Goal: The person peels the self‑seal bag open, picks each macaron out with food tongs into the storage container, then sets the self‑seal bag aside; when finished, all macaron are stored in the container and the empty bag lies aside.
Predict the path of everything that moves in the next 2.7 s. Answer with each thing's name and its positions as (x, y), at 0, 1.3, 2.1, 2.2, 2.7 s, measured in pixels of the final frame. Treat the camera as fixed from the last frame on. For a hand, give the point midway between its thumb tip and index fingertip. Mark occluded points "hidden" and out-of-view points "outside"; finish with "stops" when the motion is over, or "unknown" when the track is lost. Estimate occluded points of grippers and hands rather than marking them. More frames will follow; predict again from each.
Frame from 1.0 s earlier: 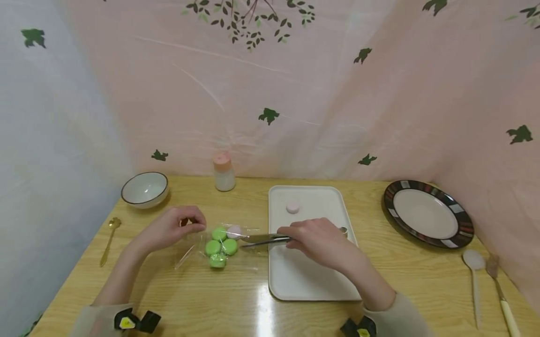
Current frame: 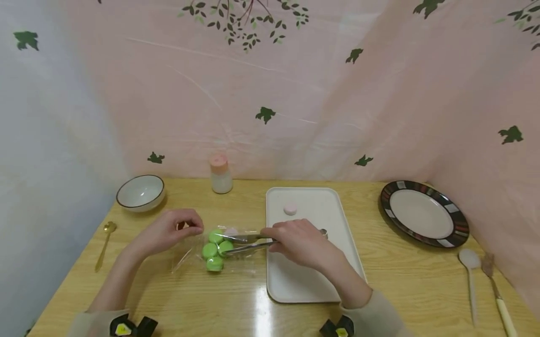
metal food tongs: (271, 240) (270, 242) (270, 242) (271, 242) (307, 233)
green macaron: (225, 248) (226, 248) (226, 248) (227, 248) (258, 236)
right hand: (268, 247) (268, 248) (269, 248) (269, 248) (301, 239)

